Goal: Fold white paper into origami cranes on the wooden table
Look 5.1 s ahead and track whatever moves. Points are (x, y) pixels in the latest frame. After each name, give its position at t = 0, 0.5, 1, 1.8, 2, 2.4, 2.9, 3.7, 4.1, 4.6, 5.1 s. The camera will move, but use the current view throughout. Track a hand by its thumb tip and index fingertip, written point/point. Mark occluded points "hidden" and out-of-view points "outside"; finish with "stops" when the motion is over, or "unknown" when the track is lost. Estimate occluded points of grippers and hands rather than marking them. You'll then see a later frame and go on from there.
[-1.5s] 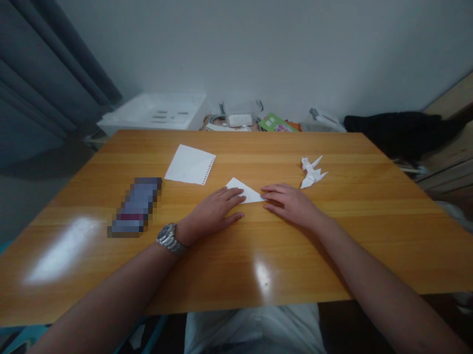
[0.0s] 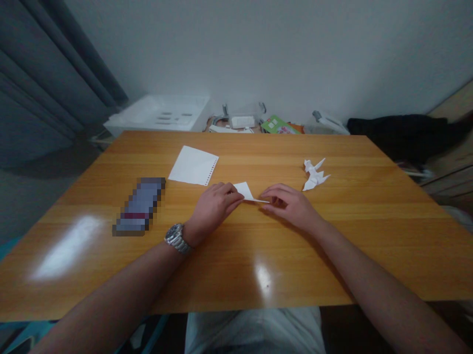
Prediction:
white paper folded into a triangle: (246, 194) (258, 194) (264, 200) (261, 200) (256, 198) (254, 199) (253, 200) (253, 200) (254, 200) (256, 203) (258, 204)
left hand: (243, 202)/(243, 201) (248, 201)/(248, 199) (247, 201)/(249, 194) (253, 220)/(257, 201) (251, 217)/(254, 199) (249, 213)/(252, 200) (250, 213)/(251, 202) (250, 211)/(249, 204) (249, 211)/(249, 204) (253, 223)/(259, 214) (254, 226)/(261, 217)
right hand: (264, 207)/(261, 200) (262, 202)/(261, 199) (267, 196)/(267, 197) (266, 202)/(260, 195) (264, 209)/(256, 202) (266, 212)/(257, 205) (264, 213)/(256, 207) (264, 217)/(255, 207) (268, 210)/(262, 208) (269, 202)/(265, 202) (265, 200)/(267, 200)

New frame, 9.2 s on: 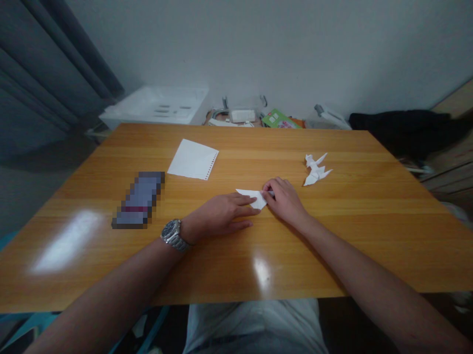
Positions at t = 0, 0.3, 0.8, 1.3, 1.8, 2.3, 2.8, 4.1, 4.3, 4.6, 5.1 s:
left hand: (250, 224)/(261, 213) (252, 224)/(259, 215) (251, 220)/(261, 209) (252, 223)/(261, 210) (252, 224)/(262, 206) (252, 224)/(262, 206) (252, 224)/(263, 209) (249, 219)/(257, 210) (248, 219)/(255, 211) (247, 223)/(258, 204) (249, 222)/(258, 203)
right hand: (264, 191)/(265, 193) (264, 191)/(265, 193) (263, 191)/(264, 193) (262, 191)/(265, 192) (262, 191)/(264, 192) (263, 190)/(264, 192) (263, 191)/(264, 192) (262, 202)/(253, 194) stops

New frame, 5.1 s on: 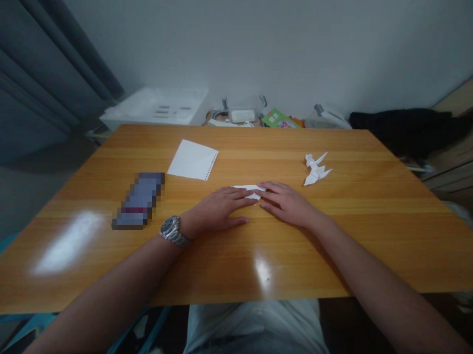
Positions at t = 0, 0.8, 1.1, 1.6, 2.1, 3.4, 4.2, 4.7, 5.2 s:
right hand: (263, 204)/(255, 192) (268, 210)/(256, 198) (269, 214)/(257, 198) (268, 215)/(257, 198) (274, 196)/(268, 184) (276, 195)/(270, 183) (267, 217)/(257, 198) (276, 193)/(271, 182) (274, 197)/(269, 184)

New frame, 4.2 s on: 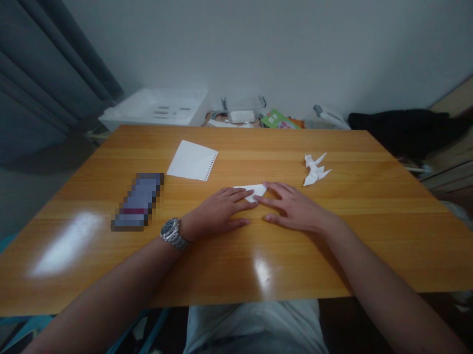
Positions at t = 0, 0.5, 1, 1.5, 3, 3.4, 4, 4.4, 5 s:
white paper folded into a triangle: (251, 193) (252, 192) (250, 189) (248, 181) stops
left hand: (249, 223)/(258, 205) (248, 223)/(258, 206) (248, 220)/(254, 202) (246, 212)/(246, 192) (250, 209)/(251, 192) (251, 207)/(250, 191) (254, 209)/(251, 193) (255, 210)/(251, 193) (255, 213)/(252, 193)
right hand: (267, 218)/(257, 199) (275, 194)/(271, 182) (274, 197)/(269, 184) (272, 201)/(268, 187) (259, 208)/(253, 189) (258, 207)/(254, 187) (258, 207)/(254, 188) (263, 205)/(259, 186) (270, 203)/(265, 184)

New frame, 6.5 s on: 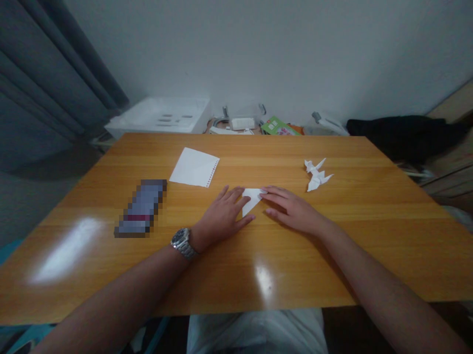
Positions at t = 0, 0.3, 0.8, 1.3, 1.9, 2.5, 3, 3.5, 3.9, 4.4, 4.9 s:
left hand: (253, 217)/(250, 200) (252, 215)/(252, 195) (250, 213)/(250, 197) (247, 211)/(251, 199) (249, 213)/(253, 202) (249, 212)/(252, 205) (249, 211)/(252, 206) (250, 207)/(248, 204) stops
right hand: (267, 211)/(258, 196) (266, 212)/(255, 199) (265, 215)/(255, 205) (265, 211)/(256, 202) (265, 211)/(256, 205) (266, 211)/(257, 207) (266, 207)/(259, 206) (266, 205)/(260, 205) (272, 199)/(266, 189) (264, 211)/(256, 205) (262, 209)/(256, 204)

